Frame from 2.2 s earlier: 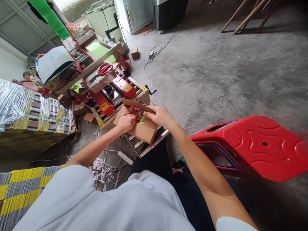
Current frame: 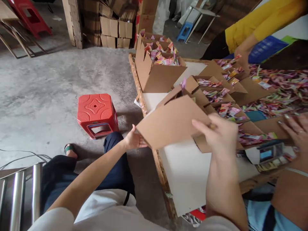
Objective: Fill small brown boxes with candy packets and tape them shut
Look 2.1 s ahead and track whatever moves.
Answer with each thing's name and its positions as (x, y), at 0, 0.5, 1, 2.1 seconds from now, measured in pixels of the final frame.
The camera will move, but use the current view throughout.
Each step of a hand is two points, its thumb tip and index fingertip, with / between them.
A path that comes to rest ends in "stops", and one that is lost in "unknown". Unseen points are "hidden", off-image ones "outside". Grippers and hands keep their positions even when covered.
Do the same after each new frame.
small brown cardboard box: (173, 119) (52, 203) outside outside

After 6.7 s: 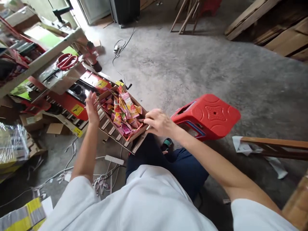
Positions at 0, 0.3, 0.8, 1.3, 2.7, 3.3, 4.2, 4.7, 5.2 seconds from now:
small brown cardboard box: (123, 114) (127, 115) (132, 117) (129, 119) (99, 91) hidden hidden hidden hidden
small brown cardboard box: hidden hidden hidden hidden hidden outside outside outside (125, 122)
left hand: (87, 99)/(94, 92) (117, 102)/(119, 106) (124, 99)/(124, 103) (124, 94)/(123, 100) (117, 112)/(112, 112) (208, 126)/(211, 116) (271, 151)/(255, 165) unknown
right hand: (142, 132)/(143, 122) (119, 131)/(125, 109) (123, 121)/(120, 110) (130, 124)/(138, 105) (116, 113)/(117, 104) outside unknown

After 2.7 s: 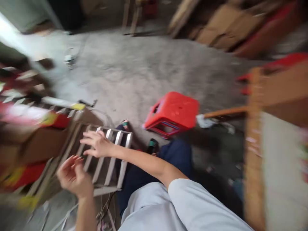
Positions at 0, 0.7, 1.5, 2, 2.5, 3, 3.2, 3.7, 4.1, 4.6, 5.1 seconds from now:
small brown cardboard box: hidden outside outside outside (94, 172) (82, 172) (92, 166) (102, 163) (98, 167) (97, 165) (96, 165)
left hand: (81, 159)/(74, 159) (182, 123)/(181, 112) (233, 136)/(226, 150) unknown
right hand: (84, 152)/(82, 140) outside unknown

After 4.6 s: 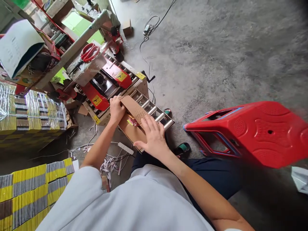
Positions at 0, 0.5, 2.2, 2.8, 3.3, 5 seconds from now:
left hand: (122, 102)/(124, 102) (114, 99)/(118, 109) unknown
right hand: (132, 140)/(141, 119) (136, 127)/(132, 119) outside unknown

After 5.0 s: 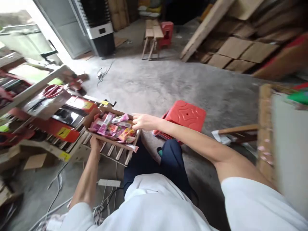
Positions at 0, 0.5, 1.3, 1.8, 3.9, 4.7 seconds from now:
small brown cardboard box: (113, 127) (102, 121) (111, 121) (111, 113) (117, 129) (109, 120)
left hand: (103, 130)/(104, 132) (84, 125)/(89, 121) (100, 119)/(97, 125) (95, 121)/(100, 124) (100, 135)/(92, 140) (93, 124)/(89, 122)
right hand: (135, 126)/(136, 129) (131, 155)/(123, 137) (114, 137)/(117, 140) (127, 123)/(122, 124) (114, 147)/(108, 125) (115, 149)/(110, 131)

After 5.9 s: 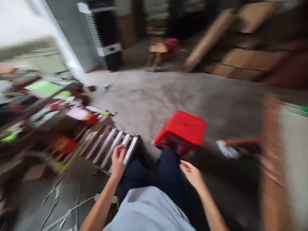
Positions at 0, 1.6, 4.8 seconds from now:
left hand: (125, 150)/(124, 148) (126, 116)/(127, 121) (35, 105)/(16, 111)

